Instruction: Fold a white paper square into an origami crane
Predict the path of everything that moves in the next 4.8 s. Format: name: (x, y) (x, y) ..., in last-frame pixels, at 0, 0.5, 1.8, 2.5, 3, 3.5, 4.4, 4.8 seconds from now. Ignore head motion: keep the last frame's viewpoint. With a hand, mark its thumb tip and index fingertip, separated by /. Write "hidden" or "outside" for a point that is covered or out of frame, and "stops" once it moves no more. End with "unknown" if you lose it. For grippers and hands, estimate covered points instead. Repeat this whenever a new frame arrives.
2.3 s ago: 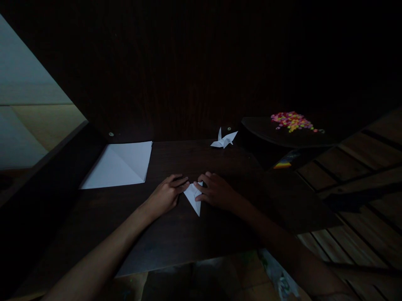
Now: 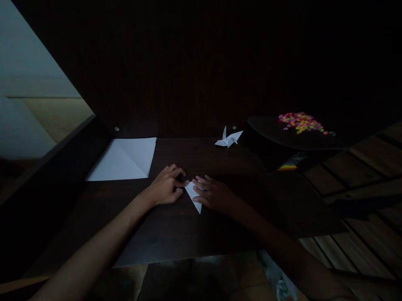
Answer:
white folded origami paper: (195, 195) (196, 191) (199, 187) (196, 170) (194, 173) (193, 173) stops
left hand: (182, 188)/(191, 187) (188, 188)/(189, 180) (190, 180)/(189, 182) (187, 177)/(193, 172) (190, 185)/(193, 183) (192, 182)/(188, 184) (191, 179)/(189, 178) (190, 179)/(190, 175)
right hand: (195, 201)/(191, 190) (196, 195)/(191, 173) (203, 174)/(203, 177) (206, 176)/(201, 174) (201, 185)/(200, 184) (198, 180)/(201, 181) (197, 176)/(200, 176) (196, 176)/(199, 176)

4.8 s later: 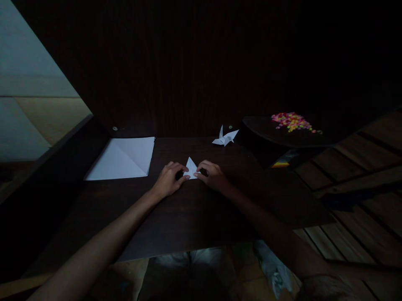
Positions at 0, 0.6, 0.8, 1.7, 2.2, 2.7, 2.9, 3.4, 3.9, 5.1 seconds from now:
white folded origami paper: (191, 169) (190, 169) (191, 170) (193, 176) (191, 178) (190, 179) (189, 181) (191, 181) (196, 182) (193, 186)
left hand: (189, 177)/(188, 173) (186, 177)/(188, 173) (186, 177)/(188, 173) (189, 170)/(188, 170) (191, 173)/(185, 161) (195, 183)/(191, 173) (193, 181)/(187, 178) (183, 180)/(191, 169) (187, 181)/(190, 166) (187, 186)/(186, 184)
right hand: (195, 175)/(197, 174) (196, 175)/(195, 174) (197, 177)/(195, 174) (202, 169)/(204, 162) (200, 171)/(199, 167) (199, 180)/(201, 175) (200, 172)/(202, 178) (200, 180)/(199, 176) (206, 177)/(202, 170) (199, 178)/(202, 179)

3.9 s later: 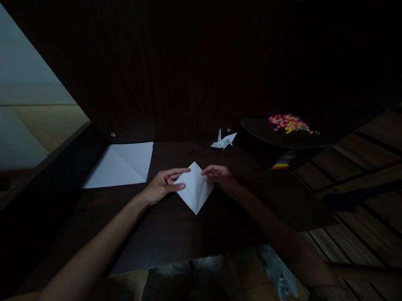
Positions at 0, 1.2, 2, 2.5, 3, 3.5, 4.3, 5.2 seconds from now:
left hand: (186, 187)/(190, 170) (186, 191)/(186, 189) (185, 180)/(184, 173) (190, 201)/(191, 189) (188, 200)/(189, 191) (188, 195)/(189, 192) (189, 193)/(189, 190) (187, 188)/(192, 177)
right hand: (206, 181)/(202, 174) (199, 183)/(201, 183) (201, 179)/(198, 173) (200, 203)/(198, 189) (201, 202)/(202, 193) (202, 201)/(203, 194) (203, 193)/(200, 190) (203, 188)/(197, 182)

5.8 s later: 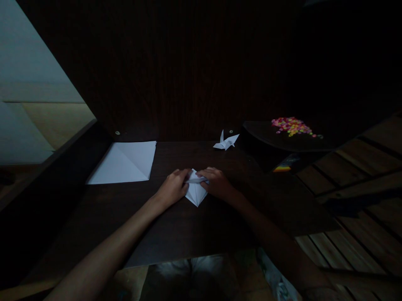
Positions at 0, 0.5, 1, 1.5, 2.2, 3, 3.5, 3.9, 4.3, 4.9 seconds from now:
white folded origami paper: (196, 187) (195, 182) (194, 179) (194, 179) (191, 176) (187, 178) stops
left hand: (186, 183)/(193, 172) (185, 177)/(189, 161) (187, 177)/(185, 161) (187, 177)/(185, 160) (186, 175)/(184, 160) (184, 169)/(189, 164) (185, 170)/(190, 163) (184, 170)/(192, 159) (186, 170)/(192, 159) (180, 177)/(186, 173)
right hand: (202, 181)/(196, 178) (199, 176)/(196, 170) (200, 177)/(196, 165) (200, 177)/(198, 164) (199, 177)/(197, 167) (194, 176)/(191, 174) (194, 182)/(194, 177) (194, 182)/(193, 175) stops

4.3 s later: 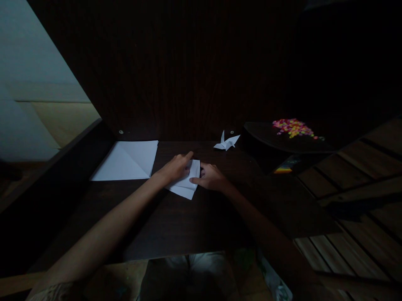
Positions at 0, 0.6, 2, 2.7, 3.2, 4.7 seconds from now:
white folded origami paper: (187, 180) (187, 178) (180, 173) (183, 173) stops
left hand: (187, 170)/(193, 159) (180, 176)/(186, 172) (184, 189)/(186, 187) (187, 190)/(187, 189) (189, 190)/(189, 186) (192, 182)/(190, 173)
right hand: (191, 181)/(191, 171) (192, 182)/(193, 173) (194, 186)/(188, 186) (194, 186)/(190, 186) (196, 187)/(193, 182) (200, 178)/(201, 179)

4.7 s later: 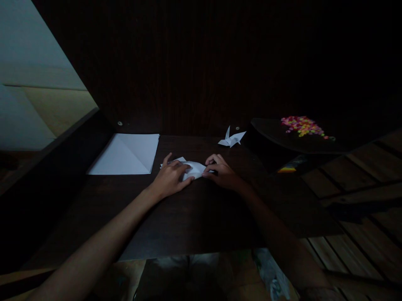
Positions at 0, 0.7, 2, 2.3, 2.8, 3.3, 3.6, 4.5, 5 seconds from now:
left hand: (194, 179)/(192, 170) (196, 177)/(191, 174) (193, 173)/(189, 173) (194, 174)/(190, 173) (198, 176)/(193, 174) (199, 177)/(194, 175) (200, 176)/(194, 175) (196, 173)/(195, 170) (196, 176)/(205, 164)
right hand: (202, 175)/(203, 176) (201, 174)/(204, 177) (208, 168)/(210, 171) (210, 170)/(210, 172) (206, 173)/(207, 176) (211, 178)/(211, 177) (209, 177)/(210, 176) (206, 170)/(207, 173) (205, 171)/(205, 174)

